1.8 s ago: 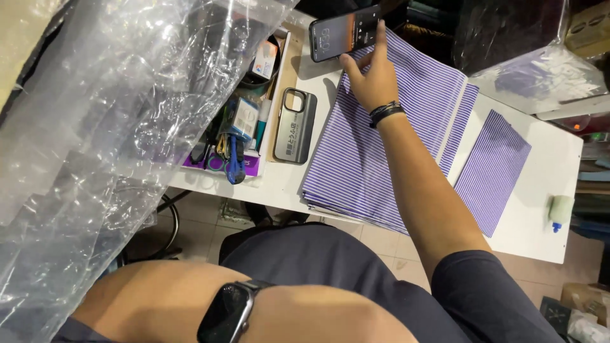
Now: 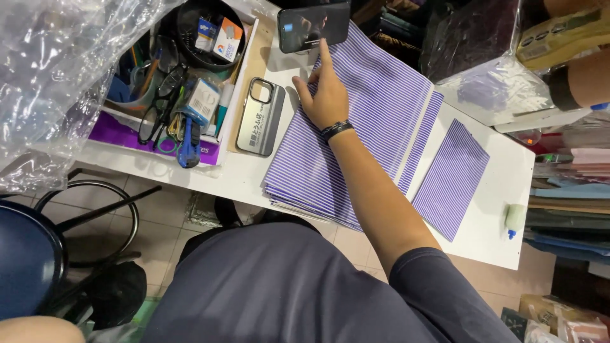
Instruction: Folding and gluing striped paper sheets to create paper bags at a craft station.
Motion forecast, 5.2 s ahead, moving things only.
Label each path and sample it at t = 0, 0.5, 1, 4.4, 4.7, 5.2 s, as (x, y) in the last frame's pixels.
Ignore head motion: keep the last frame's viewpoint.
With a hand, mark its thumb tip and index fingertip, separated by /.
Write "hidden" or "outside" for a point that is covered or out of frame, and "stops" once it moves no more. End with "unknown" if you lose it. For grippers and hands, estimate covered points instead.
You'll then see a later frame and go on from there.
right hand: (298, 80)/(325, 42) (298, 80)/(331, 36) (299, 79)/(328, 33) (406, 266)/(401, 264) (371, 243)/(372, 246) (373, 246)/(375, 248)

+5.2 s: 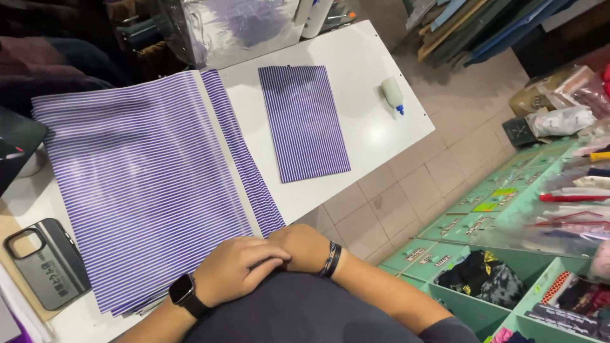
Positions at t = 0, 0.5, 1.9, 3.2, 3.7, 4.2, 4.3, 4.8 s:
small purple striped paper bag: (304, 123) (304, 123) (320, 137) (361, 199) (369, 188) (350, 171) hidden hidden
large purple striped paper sheet with white back: (148, 191) (148, 191) (148, 191) (148, 191) (124, 204) (103, 217) (107, 203) (224, 170)
left hand: (280, 260)/(289, 259) (325, 203)/(315, 167) (270, 233)/(255, 205) (265, 211)/(224, 191) unknown
right hand: (273, 257)/(277, 256) (320, 200)/(314, 163) (346, 182)/(350, 171) (392, 239)/(391, 240) (394, 216)/(393, 216) (354, 182)/(345, 182) (345, 187)/(342, 185) (355, 210)/(350, 209)

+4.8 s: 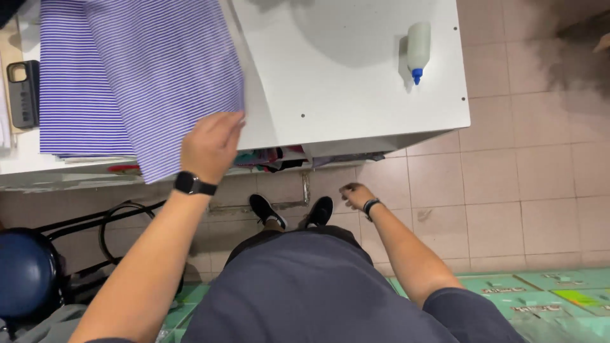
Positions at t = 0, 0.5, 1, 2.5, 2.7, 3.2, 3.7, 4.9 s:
large purple striped paper sheet with white back: (172, 71) (249, 84) (140, 56) (269, 102) (249, 98) (220, 86) (188, 69) (239, 74)
small glue bottle with blue nozzle: (418, 50) (418, 50) (418, 50) (418, 50) (418, 50) (418, 50) (418, 50) (412, 30)
left hand: (239, 124)/(243, 118) (321, 98)/(315, 97) (110, 202)/(85, 199) (251, 169)/(256, 151) (248, 176)/(251, 154) (238, 178)/(237, 153) (219, 158)/(236, 159) (335, 82)/(339, 49)
right hand: (341, 190)/(343, 188) (324, 171)/(311, 178) (289, 114)/(274, 94) (350, 129)/(342, 114) (354, 141)/(347, 116) (349, 144)/(344, 121) (318, 75)/(321, 77) (390, 30)/(426, 29)

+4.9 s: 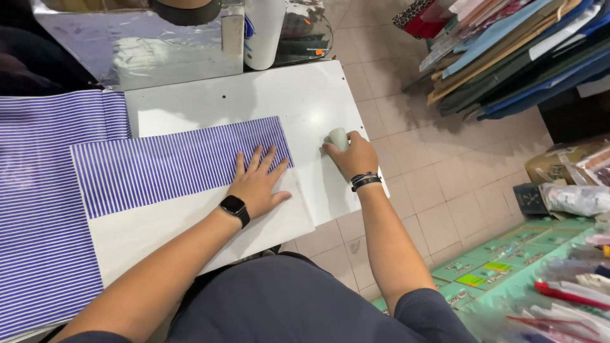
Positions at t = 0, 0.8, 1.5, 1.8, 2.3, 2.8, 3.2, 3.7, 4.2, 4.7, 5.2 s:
large purple striped paper sheet with white back: (189, 195) (222, 172) (222, 172) (222, 172) (222, 172) (222, 172) (222, 172) (225, 176) (208, 159) (235, 214) (261, 250)
small glue bottle with blue nozzle: (338, 140) (309, 72) (314, 84) (322, 103) (336, 139) (347, 166) (366, 163) (350, 126) (330, 124) stops
left hand: (291, 193)/(286, 161) (308, 135)/(293, 109) (306, 141)/(283, 96) (305, 141)/(284, 94) (308, 140)/(284, 94) (308, 139)/(285, 93) (299, 135)/(279, 94) (274, 101)/(246, 106) (186, 90)/(173, 98) (178, 195)/(175, 188) (206, 241)/(199, 239)
right hand: (324, 143)/(347, 137) (293, 75)/(296, 71) (300, 85)/(303, 91) (308, 104)/(310, 110) (324, 139)/(326, 144) (335, 165)/(336, 171) (369, 154)/(356, 159) (343, 132)/(359, 132) (324, 149)/(328, 119) (313, 187)/(317, 177) (321, 226)/(324, 222)

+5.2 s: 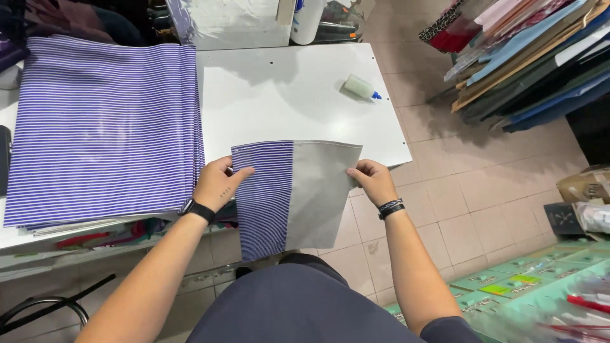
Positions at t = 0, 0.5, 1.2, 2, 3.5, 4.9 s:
large purple striped paper sheet with white back: (291, 195) (295, 175) (295, 174) (298, 165) (298, 165) (297, 172)
left hand: (247, 170)/(240, 171) (247, 169)/(242, 166) (249, 161)/(245, 156) (246, 140)/(248, 128) (238, 139)/(244, 138) (235, 146)/(241, 149)
right hand: (347, 171)/(350, 169) (344, 149)/(344, 144) (327, 133)/(322, 106) (293, 136)/(291, 128) (352, 127)/(348, 120) (290, 141)/(287, 131)

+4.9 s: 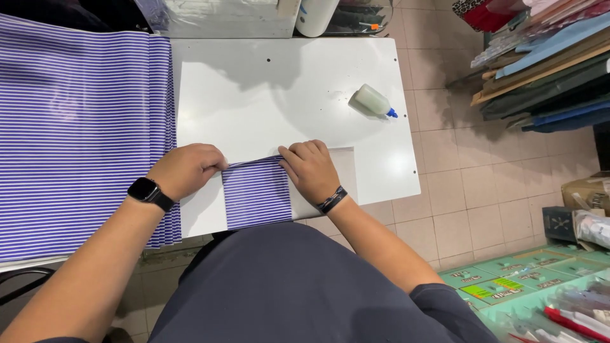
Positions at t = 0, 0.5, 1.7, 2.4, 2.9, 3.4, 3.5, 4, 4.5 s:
left hand: (215, 168)/(223, 170) (216, 173)/(222, 176) (263, 179)/(268, 178) (273, 180)/(280, 171) (267, 181)/(271, 172) (240, 191)/(233, 171) (238, 192)/(228, 170) (249, 183)/(247, 169) (272, 175)/(277, 174)
right hand: (281, 163)/(280, 150) (284, 175)/(280, 161) (298, 179)/(298, 161) (300, 177)/(301, 161) (323, 175)/(327, 158) (340, 172)/(342, 157) (342, 171)/(342, 156) (338, 173)/(327, 156) (316, 172)/(302, 158)

